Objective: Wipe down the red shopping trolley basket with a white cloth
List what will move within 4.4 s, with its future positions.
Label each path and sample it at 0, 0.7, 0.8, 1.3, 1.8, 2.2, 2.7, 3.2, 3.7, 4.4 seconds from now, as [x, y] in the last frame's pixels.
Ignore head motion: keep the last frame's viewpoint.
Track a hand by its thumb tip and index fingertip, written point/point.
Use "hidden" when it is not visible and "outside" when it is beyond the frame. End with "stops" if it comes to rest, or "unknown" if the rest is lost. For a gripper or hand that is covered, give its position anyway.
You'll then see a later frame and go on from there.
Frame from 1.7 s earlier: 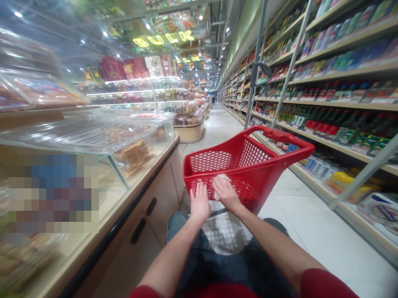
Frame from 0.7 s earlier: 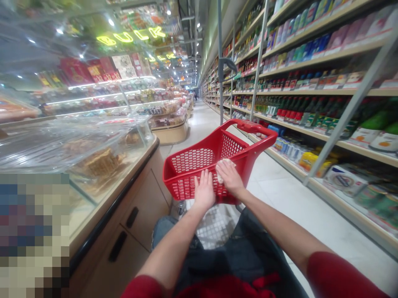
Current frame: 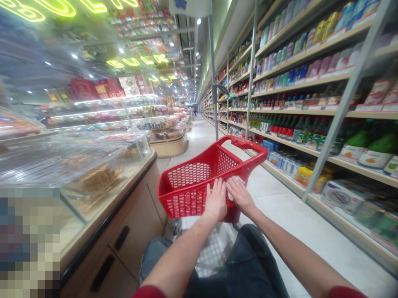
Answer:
red shopping trolley: [206, 184] [208, 186] [206, 186] [205, 183] [209, 179] [211, 177] [209, 174] [201, 173] [196, 174] [195, 174]
white patterned cloth: [234, 185] [240, 170] [245, 159] [226, 172] [217, 183] [217, 196] [223, 192] [212, 190] [196, 192] [191, 192]
left hand: [224, 201]/[225, 183] [173, 208]/[173, 190] [169, 209]/[170, 191] [184, 216]/[181, 195] [191, 214]/[192, 197] [189, 205]/[192, 195] [193, 211]/[196, 192] [190, 211]/[192, 192] [185, 212]/[183, 193] [181, 217]/[181, 198]
right hand: [234, 193]/[226, 186] [247, 175]/[236, 165] [248, 166]/[240, 157] [225, 176]/[218, 172] [215, 191]/[208, 184] [216, 206]/[209, 198] [219, 200]/[214, 191] [210, 198]/[205, 189] [195, 201]/[190, 192] [191, 205]/[184, 198]

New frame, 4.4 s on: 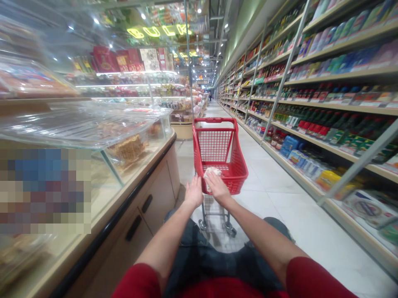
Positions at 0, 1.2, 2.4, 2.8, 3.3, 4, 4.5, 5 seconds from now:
white patterned cloth: [212, 174] [211, 181] [241, 194] [238, 191] [233, 192] [221, 194] [223, 202] [211, 211]
left hand: [200, 195]/[201, 178] [207, 198]/[206, 196] [230, 204]/[231, 189] [233, 201]/[230, 187] [239, 199]/[227, 182] [205, 182]/[219, 187] [217, 186]/[217, 181] [223, 196]/[222, 187]
right hand: [211, 186]/[204, 179] [211, 190]/[205, 186] [243, 198]/[236, 191] [241, 196]/[235, 187] [240, 179]/[236, 179] [230, 188]/[227, 190] [236, 183]/[233, 188] [221, 205]/[219, 199]

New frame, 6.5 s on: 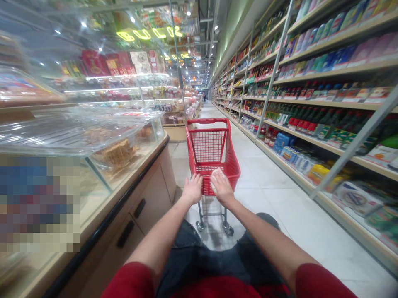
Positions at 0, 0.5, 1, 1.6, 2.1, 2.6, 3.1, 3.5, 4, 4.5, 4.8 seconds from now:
red shopping trolley: [211, 157] [212, 158] [216, 160] [214, 160] [206, 164] [200, 167] stops
white patterned cloth: [216, 175] [225, 178] [247, 176] [255, 174] [249, 170] [230, 166] [198, 167] [173, 157] [182, 164] [202, 163] [217, 169]
left hand: [199, 191]/[202, 177] [199, 191]/[202, 177] [226, 201]/[229, 184] [216, 176]/[218, 163] [197, 177]/[202, 161] [184, 175]/[187, 159] [162, 169]/[162, 154] [158, 167]/[162, 156] [173, 169]/[175, 158] [184, 174]/[186, 161] [187, 175]/[189, 161]
right hand: [217, 186]/[211, 178] [225, 185]/[220, 176] [248, 180]/[242, 172] [254, 182]/[252, 171] [248, 175]/[245, 164] [230, 172]/[226, 163] [201, 170]/[197, 160] [177, 165]/[170, 156] [182, 166]/[177, 156] [203, 172]/[198, 162] [212, 172]/[213, 163]

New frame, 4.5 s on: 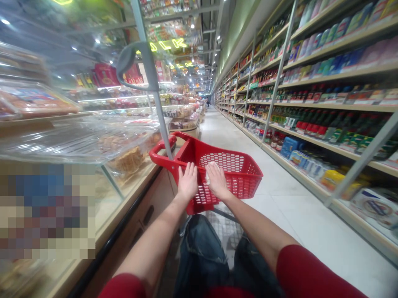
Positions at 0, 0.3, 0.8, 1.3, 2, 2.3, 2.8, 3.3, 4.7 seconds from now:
white patterned cloth: [211, 169] [226, 174] [237, 173] [235, 171] [247, 172] [216, 170] [171, 129] [171, 148] [194, 189]
left hand: [193, 180]/[195, 167] [196, 181]/[198, 167] [197, 180]/[200, 167] [197, 182]/[200, 168] [204, 186]/[202, 169] [206, 189]/[205, 171] [173, 176]/[171, 160] [174, 177]/[172, 160] [174, 202]/[173, 184]
right hand: [212, 178]/[207, 167] [221, 178]/[222, 168] [235, 176]/[233, 168] [232, 177]/[230, 168] [249, 176]/[245, 170] [220, 175]/[213, 168] [179, 138]/[169, 127] [172, 155]/[164, 151] [190, 194]/[182, 192]

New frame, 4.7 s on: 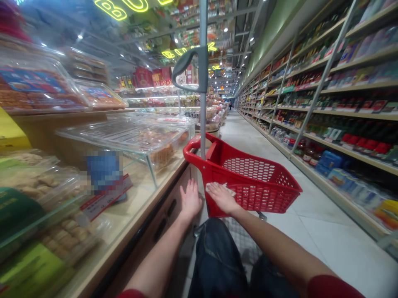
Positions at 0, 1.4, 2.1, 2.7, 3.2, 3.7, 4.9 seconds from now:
red shopping trolley: [240, 178] [239, 176] [239, 175] [239, 174] [242, 171] [246, 171] [239, 172]
white patterned cloth: [218, 190] [210, 186] [212, 183] [209, 165] [211, 167] [223, 170] [265, 185]
left hand: [197, 199]/[197, 182] [205, 194]/[202, 188] [213, 190]/[215, 189] [201, 186]/[201, 181] [201, 197]/[199, 186] [211, 195]/[210, 180] [254, 208]/[256, 191]
right hand: [213, 194]/[205, 191] [210, 192]/[204, 188] [210, 193]/[208, 181] [210, 175]/[202, 170] [213, 179]/[206, 173] [225, 182]/[219, 176] [265, 196]/[258, 187]

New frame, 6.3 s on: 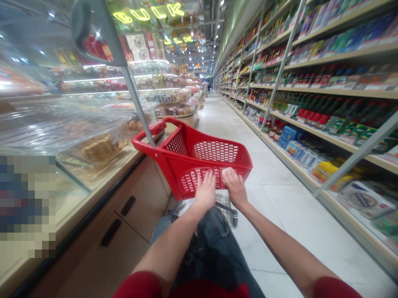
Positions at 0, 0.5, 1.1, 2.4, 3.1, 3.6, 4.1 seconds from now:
white patterned cloth: [228, 174] [219, 178] [207, 171] [180, 160] [172, 165] [158, 161] [170, 160]
left hand: [213, 190]/[214, 175] [205, 189]/[207, 173] [195, 186]/[196, 172] [171, 183]/[171, 168] [160, 186]/[160, 171] [152, 188]/[152, 171] [162, 185]/[161, 170]
right hand: [229, 184]/[222, 176] [220, 186]/[213, 179] [207, 181]/[201, 174] [182, 171]/[175, 164] [174, 176]/[166, 170] [159, 171]/[151, 165] [173, 171]/[164, 164]

